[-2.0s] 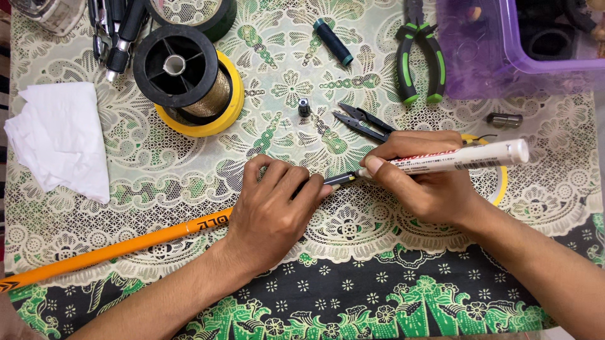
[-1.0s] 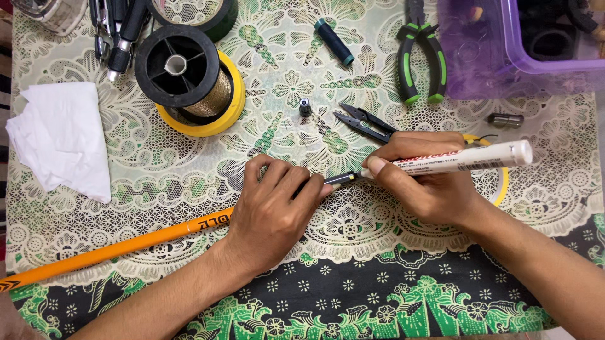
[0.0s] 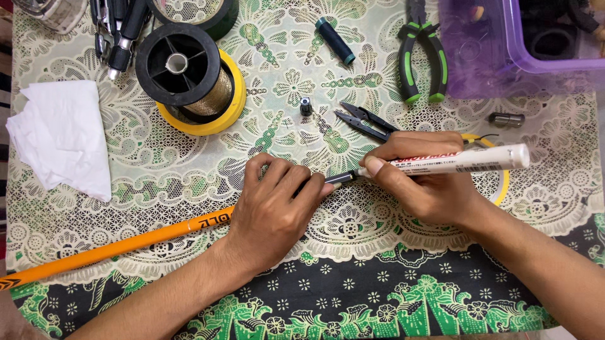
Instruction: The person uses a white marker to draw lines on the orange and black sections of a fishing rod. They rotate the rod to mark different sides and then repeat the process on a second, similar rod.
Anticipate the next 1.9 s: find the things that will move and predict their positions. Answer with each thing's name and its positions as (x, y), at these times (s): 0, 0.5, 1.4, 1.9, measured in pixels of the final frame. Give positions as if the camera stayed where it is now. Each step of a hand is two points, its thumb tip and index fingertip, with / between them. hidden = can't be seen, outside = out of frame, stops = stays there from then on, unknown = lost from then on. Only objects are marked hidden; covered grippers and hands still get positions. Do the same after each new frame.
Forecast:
white marker pen: (444, 163) (443, 164) (442, 165) (503, 172)
left hand: (333, 182)/(316, 185) (333, 183)/(316, 186) (334, 183)/(316, 185) (338, 194)/(316, 187)
right hand: (368, 161)/(371, 172) (367, 165)/(369, 178) (365, 166)/(368, 180) (435, 134)/(412, 111)

